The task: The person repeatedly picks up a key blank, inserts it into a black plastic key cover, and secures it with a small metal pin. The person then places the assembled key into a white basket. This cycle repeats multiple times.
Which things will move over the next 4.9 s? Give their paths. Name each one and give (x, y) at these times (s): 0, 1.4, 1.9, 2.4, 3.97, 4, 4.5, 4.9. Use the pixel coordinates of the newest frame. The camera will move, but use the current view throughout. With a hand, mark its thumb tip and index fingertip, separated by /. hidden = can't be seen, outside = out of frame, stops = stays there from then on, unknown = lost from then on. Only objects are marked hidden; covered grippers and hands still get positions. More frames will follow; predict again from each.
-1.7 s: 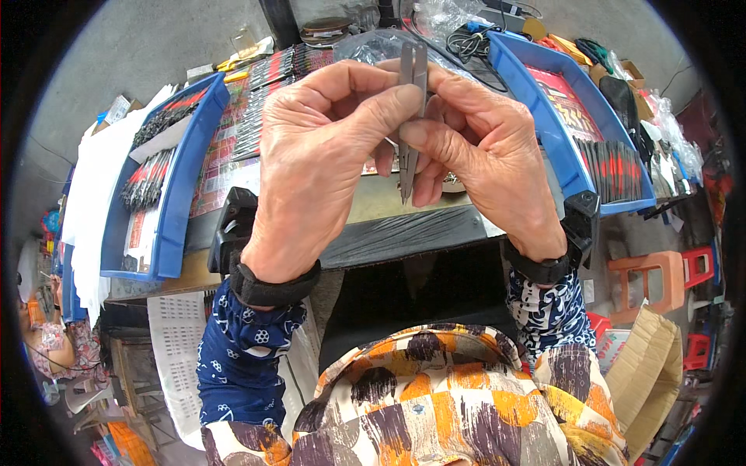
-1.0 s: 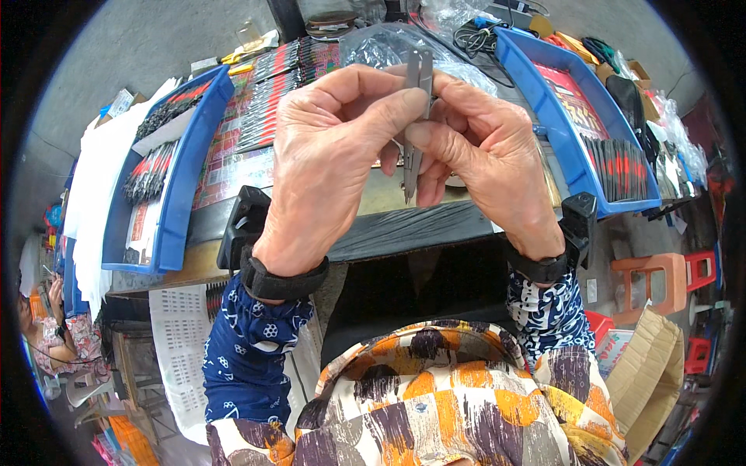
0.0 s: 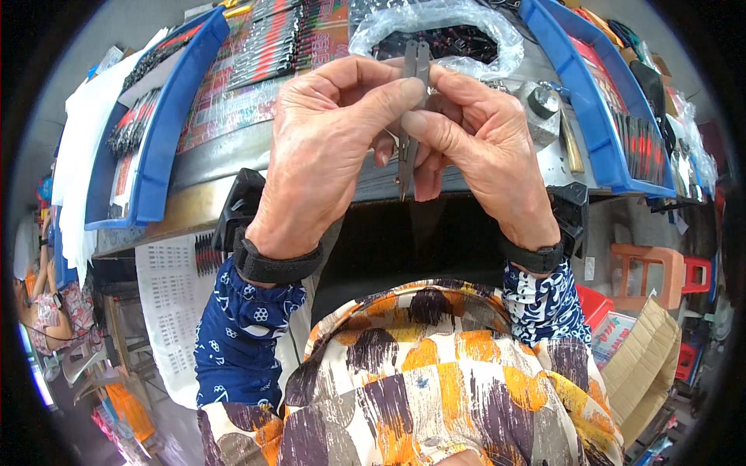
gray metal two-legged blank with red stripe: (411, 119) (410, 172) (416, 188) (420, 238) (364, 179) (364, 177) (355, 179) (357, 189)
black plastic cover with red ring: hidden hidden hidden hidden hidden hidden (447, 43) (443, 78)
left hand: (415, 82)/(417, 83) (412, 134)/(407, 144) (416, 149)/(414, 156) (434, 209)/(430, 214) (377, 181)/(373, 165) (377, 181)/(373, 165) (371, 180)/(367, 165) (372, 188)/(368, 172)
right hand: (408, 118)/(386, 84) (410, 161)/(393, 143) (412, 173)/(399, 163) (447, 174)/(428, 169) (439, 55)/(452, 48) (439, 56)/(452, 50) (447, 45)/(452, 39) (456, 83)/(448, 72)

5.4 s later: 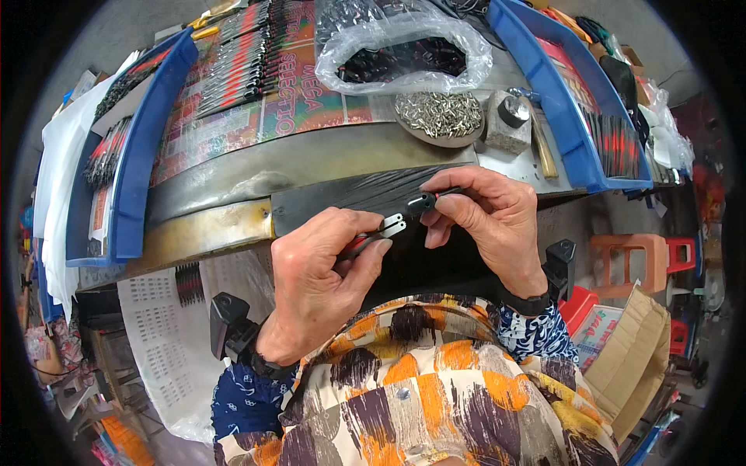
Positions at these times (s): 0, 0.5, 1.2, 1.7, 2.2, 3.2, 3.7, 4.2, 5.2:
gray metal two-legged blank with red stripe: (360, 241) (374, 252) (373, 269) (373, 277) (375, 289) (381, 287) (384, 283) (382, 278) (367, 248)
black plastic cover with red ring: (422, 203) (423, 220) (412, 251) (406, 263) (403, 275) (407, 276) (410, 271) (409, 266) (398, 231)
left hand: (379, 243)/(373, 224) (390, 250)/(388, 230) (390, 268)/(391, 249) (390, 276)/(391, 258) (388, 290)/(387, 273) (397, 288)/(393, 270) (397, 284)/(397, 266) (396, 278)/(396, 260) (382, 245)/(382, 227)
right hand: (439, 197)/(424, 184) (440, 214)/(425, 203) (419, 252)/(408, 239) (410, 267)/(404, 248) (411, 279)/(408, 266) (414, 284)/(410, 264) (418, 279)/(414, 262) (416, 274)/(411, 255) (460, 172)/(465, 154)

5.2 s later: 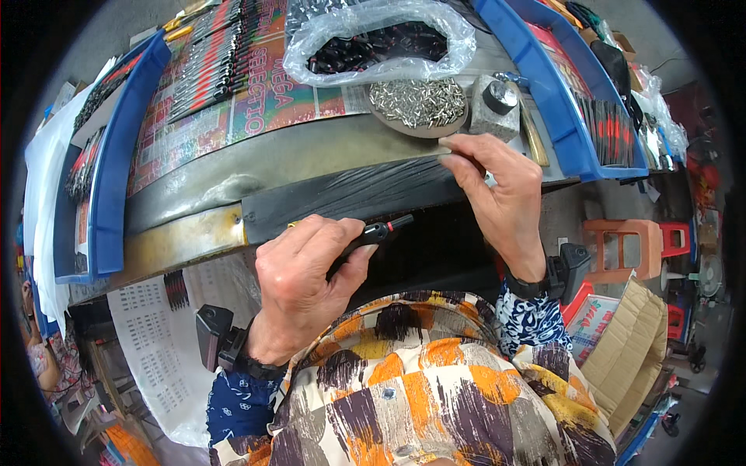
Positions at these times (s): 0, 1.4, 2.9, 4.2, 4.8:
black plastic cover with red ring: (375, 232) (365, 232) (381, 250) stops
small metal pin: hidden (422, 149) (382, 244) hidden hidden
left hand: (359, 246)/(357, 229) (352, 251)/(345, 234) (363, 267)/(367, 247) (371, 265)/(370, 248) (368, 270)/(367, 254)
right hand: (442, 164)/(447, 144) (429, 152)/(429, 144) (393, 246)/(395, 234) (384, 244)/(393, 240) (386, 242)/(384, 243)

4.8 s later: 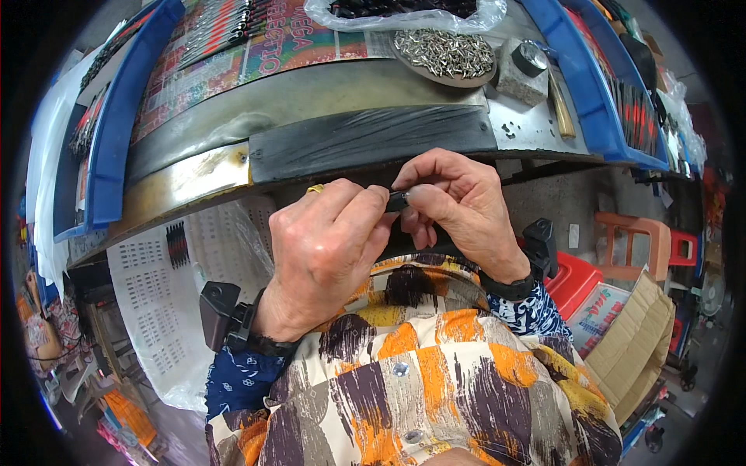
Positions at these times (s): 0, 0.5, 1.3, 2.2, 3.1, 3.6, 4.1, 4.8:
gray metal two-legged blank with red stripe: hidden hidden (344, 183) (347, 203) hidden hidden hidden hidden
black plastic cover with red ring: (397, 200) (404, 192) (372, 165) (384, 178) (407, 183) hidden hidden hidden
small metal pin: hidden hidden hidden (446, 96) (414, 179) hidden hidden hidden
left hand: (381, 220)/(382, 200) (388, 208)/(390, 185) (356, 184)/(353, 165) (368, 198)/(362, 176) (385, 203)/(386, 181) (399, 197)/(389, 192) stops
right hand: (404, 189)/(401, 192) (413, 179)/(415, 183) (451, 92)/(457, 74) (454, 101)/(454, 91) (423, 181)/(429, 172) (432, 169)/(444, 149) (436, 161)/(426, 149) (452, 164)/(441, 163)

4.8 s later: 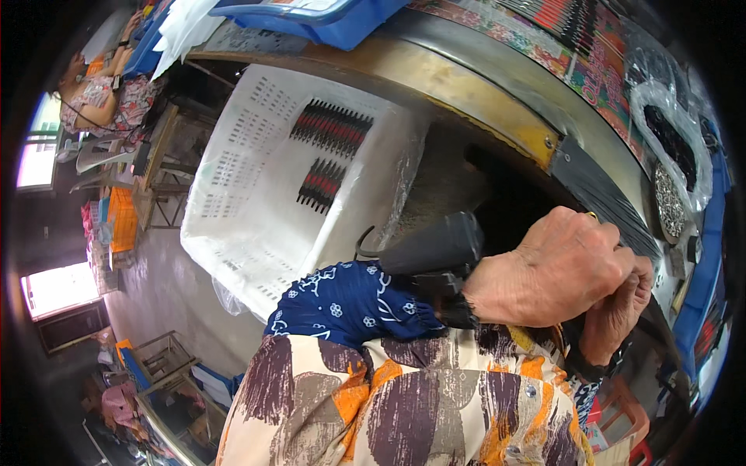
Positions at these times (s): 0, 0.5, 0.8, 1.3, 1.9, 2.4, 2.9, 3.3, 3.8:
black plastic cover with red ring: hidden (601, 265) hidden hidden hidden hidden hidden hidden (498, 222)
left hand: (607, 272)/(605, 261) (579, 260)/(596, 254) (569, 259)/(564, 255) (547, 254)/(544, 235) (496, 216)/(485, 201) (487, 216)/(481, 200) (480, 222)/(479, 200) (481, 214)/(474, 201) (488, 226)/(482, 219)
right hand: (634, 275)/(622, 265) (607, 262)/(603, 251) (591, 251)/(587, 250) (589, 247)/(576, 245) (540, 203)/(538, 207) (532, 205)/(537, 204) (531, 210)/(529, 210) (526, 201)/(516, 194) (508, 218)/(498, 207)

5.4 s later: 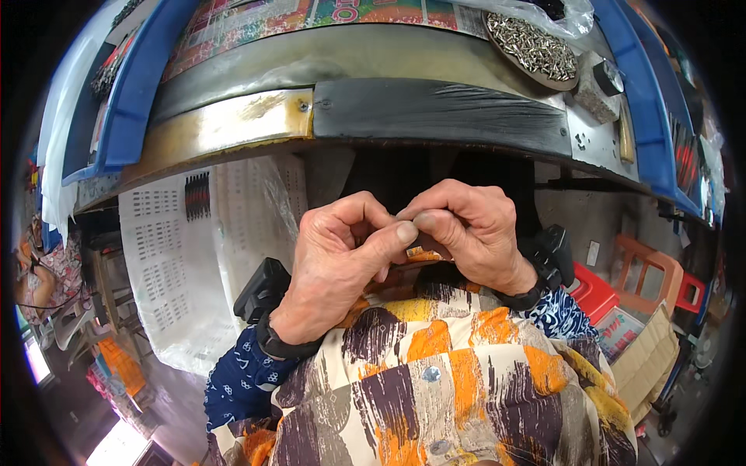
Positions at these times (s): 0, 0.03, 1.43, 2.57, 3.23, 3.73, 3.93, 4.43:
gray metal two-legged blank with red stripe: hidden hidden hidden (228, 31) (263, 13) (280, 4) (272, 5) (272, 5)
left hand: (409, 225)/(399, 238) (410, 224)/(400, 237) (437, 214)/(424, 226) (249, 25)/(252, 3) (276, 8)/outside outside (192, 1)/outside (113, 51)/(115, 46)
right hand: (412, 219)/(409, 218) (413, 220)/(410, 219) (447, 210)/(434, 212) (549, 125)/(540, 112) (533, 142)/(535, 125) (542, 135)/(535, 124) stops

